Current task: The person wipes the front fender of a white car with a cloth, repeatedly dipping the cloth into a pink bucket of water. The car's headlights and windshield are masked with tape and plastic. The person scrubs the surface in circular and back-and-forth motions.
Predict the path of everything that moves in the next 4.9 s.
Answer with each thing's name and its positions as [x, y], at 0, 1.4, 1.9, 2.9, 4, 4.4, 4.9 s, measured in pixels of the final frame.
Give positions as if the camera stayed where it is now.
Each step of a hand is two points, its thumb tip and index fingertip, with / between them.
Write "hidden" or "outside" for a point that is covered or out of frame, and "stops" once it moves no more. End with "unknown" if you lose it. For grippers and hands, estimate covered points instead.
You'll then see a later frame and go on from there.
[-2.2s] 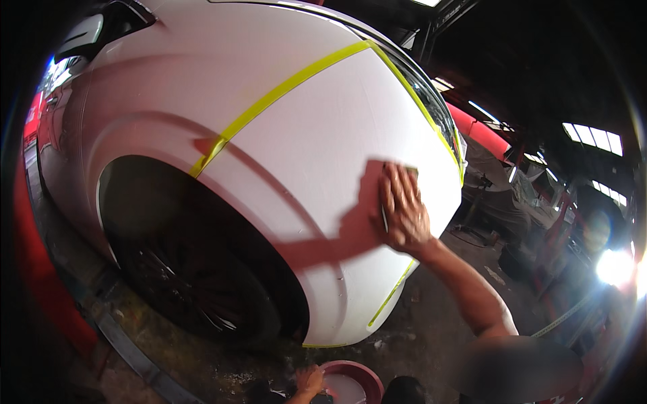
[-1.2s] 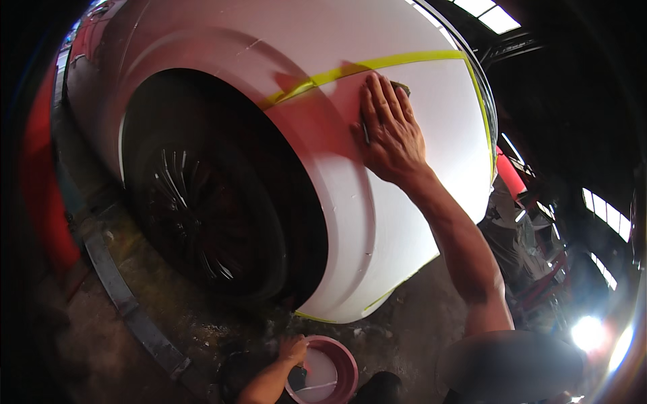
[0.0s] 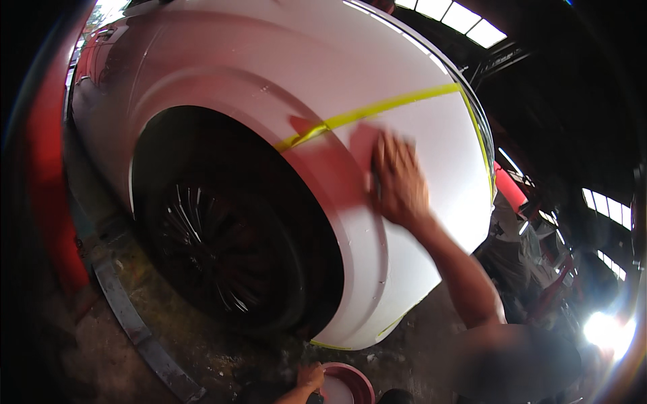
grey-green sanding pad (cloth): [388, 167] [461, 194] [472, 224] [483, 199] [473, 211] [457, 207] [480, 219]
left hand: [324, 370]/[318, 368] [323, 372]/[315, 368] [319, 371]/[312, 367] [314, 373]/[306, 369] [313, 372]/[304, 369] [303, 375]/[293, 372] [315, 373]/[306, 369]
right hand: [368, 176]/[381, 140] [447, 193]/[462, 171] [451, 233]/[471, 219] [465, 200]/[483, 190] [459, 214]/[468, 201] [457, 213]/[457, 203] [470, 219]/[478, 208]

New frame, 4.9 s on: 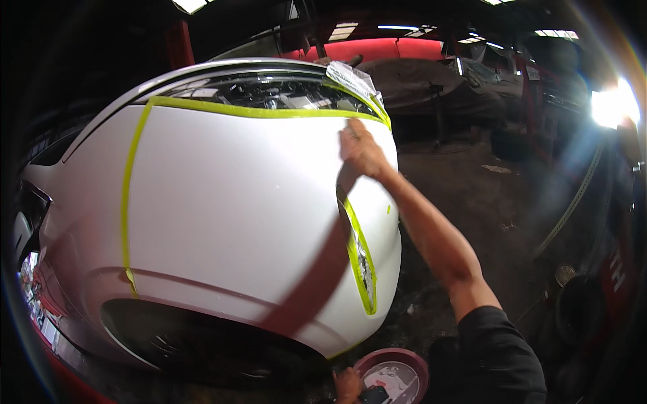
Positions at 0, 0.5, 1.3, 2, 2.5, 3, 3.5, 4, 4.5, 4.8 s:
grey-green sanding pad (cloth): [350, 137] [295, 147] [326, 251] [326, 229] [399, 380] [354, 378] [303, 370] [278, 310] [206, 288] [188, 283]
left hand: [360, 373]/[353, 374] [353, 375]/[346, 375] [366, 371]/[359, 372] [364, 372]/[354, 368] [418, 390]/[393, 366] [397, 387]/[387, 378] [312, 374]/[291, 372] [305, 297]/[269, 307] [191, 263]/[164, 269] [186, 266]/[158, 273]
right hand: [337, 151]/[338, 129] [296, 169]/[295, 152] [311, 277]/[308, 243] [314, 244]/[316, 206] [391, 375]/[390, 371] [394, 386]/[392, 379] [383, 246]/[380, 230] [278, 152]/[260, 115] stops

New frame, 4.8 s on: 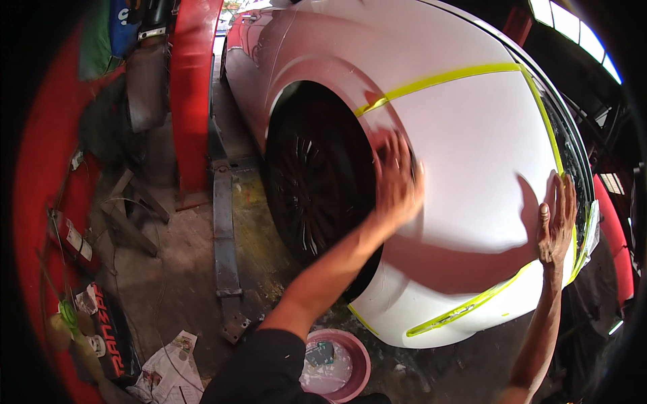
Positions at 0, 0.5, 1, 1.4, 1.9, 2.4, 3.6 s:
grey-green sanding pad (cloth): [402, 162] [392, 127] [388, 133] [386, 146] [374, 137] [408, 237] [416, 211]
left hand: [418, 156]/[396, 130] [412, 128]/[388, 106] [409, 136]/[386, 115] [404, 139]/[377, 125] [391, 138]/[366, 119] [415, 199]/[407, 171] [429, 229]/[414, 197]

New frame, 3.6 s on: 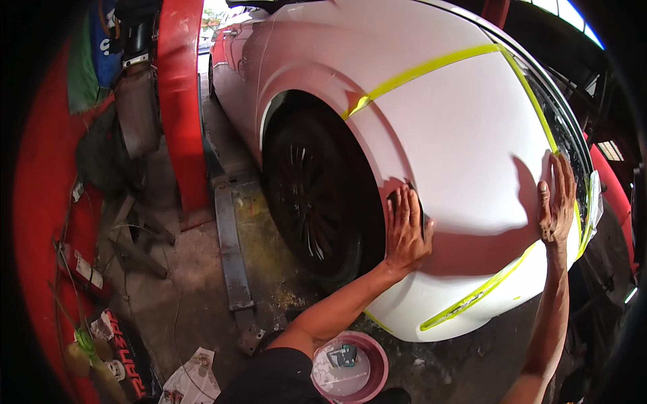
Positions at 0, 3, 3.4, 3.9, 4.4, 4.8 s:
grey-green sanding pad (cloth): [412, 207] [391, 302] [398, 267] [408, 224] [407, 210] [391, 290]
left hand: [427, 224]/[409, 194] [407, 307]/[392, 287] [419, 279]/[406, 252] [429, 227]/[408, 199] [416, 210]/[397, 180] [408, 299]/[393, 276]

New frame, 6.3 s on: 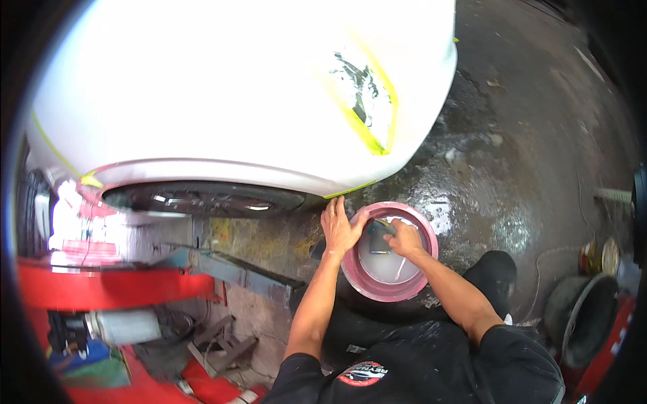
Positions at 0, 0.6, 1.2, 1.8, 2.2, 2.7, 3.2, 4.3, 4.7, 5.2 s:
grey-green sanding pad (cloth): [385, 228] [395, 242] hidden hidden hidden hidden hidden hidden hidden hidden
left hand: [361, 211]/[342, 195] [370, 214]/[365, 204] [371, 225]/[358, 221] [367, 232]/[363, 224] [368, 234]/[361, 228] [371, 231]/[365, 222] [362, 234]/[356, 229] [364, 232]/[360, 225] stops
right hand: [386, 237]/[394, 229] [392, 247]/[398, 243] [356, 162]/[379, 165] [369, 164]/[393, 167] [392, 162]/[406, 166] [340, 174]/[371, 168] [383, 169]/[391, 173] [404, 151]/[417, 152] [392, 157]/[409, 156] [408, 154]/[416, 155]

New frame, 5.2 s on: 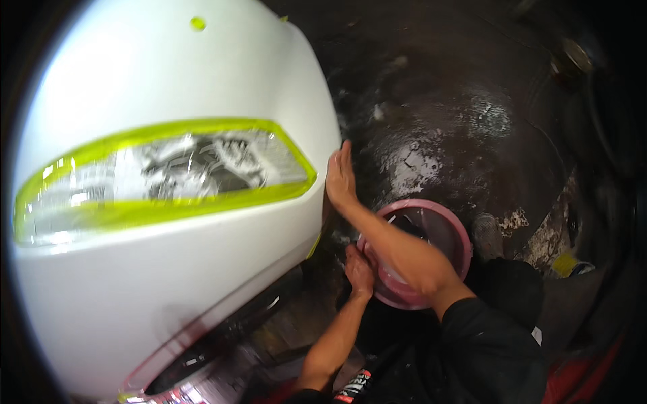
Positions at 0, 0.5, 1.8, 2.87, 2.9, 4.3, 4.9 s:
grey-green sanding pad (cloth): hidden [321, 208] [286, 237] [238, 288] [181, 256] hidden [30, 174]
left hand: [369, 246]/[359, 248] [376, 252]/[370, 245] [379, 234]/[373, 232] [383, 235]/[377, 231] [381, 236]/[375, 233] [378, 231]/[371, 229] [376, 229]/[370, 228]
right hand: [336, 153]/[346, 145] [310, 247]/[306, 209] [283, 267]/[265, 244] [224, 295]/[187, 265] [202, 293]/[161, 258] unknown

